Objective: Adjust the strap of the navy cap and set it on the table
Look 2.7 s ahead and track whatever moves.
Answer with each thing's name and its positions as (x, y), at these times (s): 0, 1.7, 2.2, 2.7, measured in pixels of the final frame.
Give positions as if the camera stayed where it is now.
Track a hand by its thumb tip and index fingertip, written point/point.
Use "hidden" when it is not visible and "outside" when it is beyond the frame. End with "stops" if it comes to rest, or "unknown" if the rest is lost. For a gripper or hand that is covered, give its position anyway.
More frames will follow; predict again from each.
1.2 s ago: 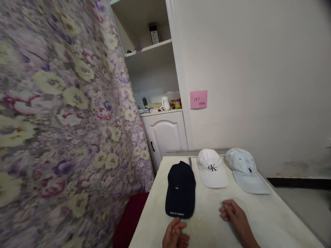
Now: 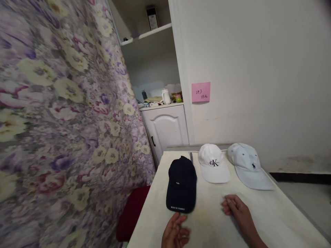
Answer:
navy baseball cap: (182, 183) (224, 201) (226, 213) (229, 228)
right hand: (226, 198)/(225, 199) (250, 199)/(239, 199) unknown

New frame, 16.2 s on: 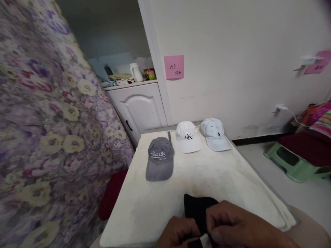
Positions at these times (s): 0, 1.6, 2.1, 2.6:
navy baseball cap: (200, 215) (199, 217) (197, 218) (196, 222)
left hand: (211, 241)/outside outside outside outside
right hand: (213, 243)/(213, 243) outside outside outside

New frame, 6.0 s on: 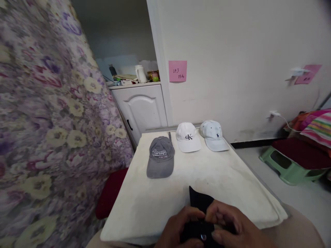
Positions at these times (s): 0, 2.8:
left hand: outside/(204, 218) (198, 247)/(199, 225)
right hand: (211, 235)/(211, 227) (212, 228)/(213, 224)

